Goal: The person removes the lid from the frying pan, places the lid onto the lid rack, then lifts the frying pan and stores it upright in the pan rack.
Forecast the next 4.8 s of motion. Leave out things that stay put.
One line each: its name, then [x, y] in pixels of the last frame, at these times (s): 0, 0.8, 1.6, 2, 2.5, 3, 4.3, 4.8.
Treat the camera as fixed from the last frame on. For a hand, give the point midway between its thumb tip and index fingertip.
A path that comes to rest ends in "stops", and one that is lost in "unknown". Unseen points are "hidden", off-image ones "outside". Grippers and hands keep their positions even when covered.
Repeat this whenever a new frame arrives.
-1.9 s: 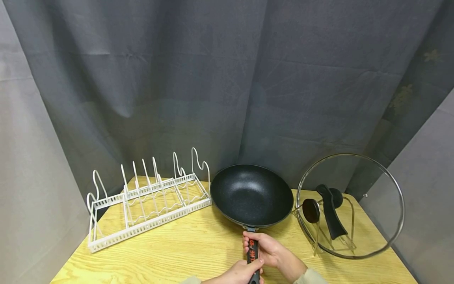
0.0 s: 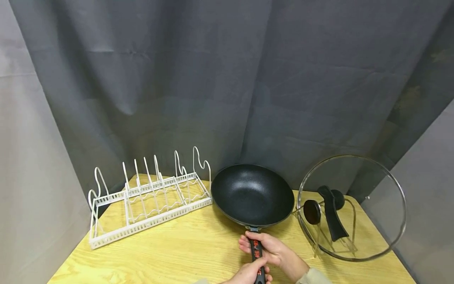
black frying pan: [253, 198] [253, 197] [255, 196] [258, 190] [258, 181] [257, 174] [264, 161] [264, 154]
right hand: [250, 232] [255, 229] [259, 230] [260, 227] [258, 221] [257, 214] [254, 215] [253, 216]

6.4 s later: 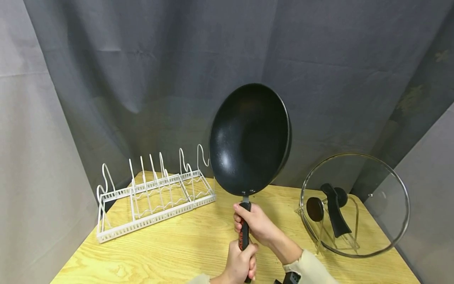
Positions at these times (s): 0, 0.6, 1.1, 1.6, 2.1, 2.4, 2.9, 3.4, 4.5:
black frying pan: [250, 143] [245, 140] [233, 139] [224, 139] [218, 141] [213, 142] [207, 145] [204, 147] [200, 154]
left hand: [262, 249] [260, 246] [259, 243] [252, 241] [249, 238] [247, 237] [244, 236] [240, 235] [234, 235]
right hand: [242, 209] [239, 209] [234, 209] [227, 208] [225, 208] [221, 209] [217, 208] [213, 208] [209, 208]

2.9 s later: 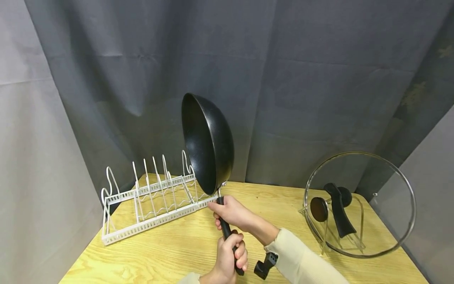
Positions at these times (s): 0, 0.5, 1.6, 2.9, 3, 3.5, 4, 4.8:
black frying pan: [209, 147] [205, 149] [201, 155] [200, 163] stops
left hand: [247, 237] [243, 236] [237, 236] [235, 239] [235, 239] [234, 238] [235, 234] [234, 227]
right hand: [219, 210] [216, 209] [211, 209] [209, 213] [209, 213] [210, 214] [209, 211] [208, 208]

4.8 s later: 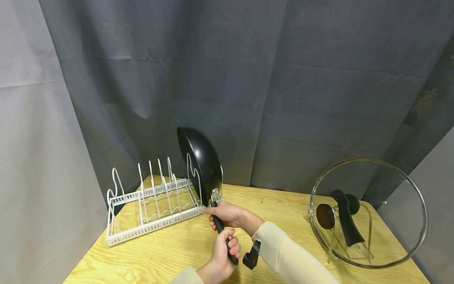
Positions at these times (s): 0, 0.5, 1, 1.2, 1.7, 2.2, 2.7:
right hand: [213, 212] [213, 210] [213, 211] [214, 211] [215, 212] [218, 215] [222, 214]

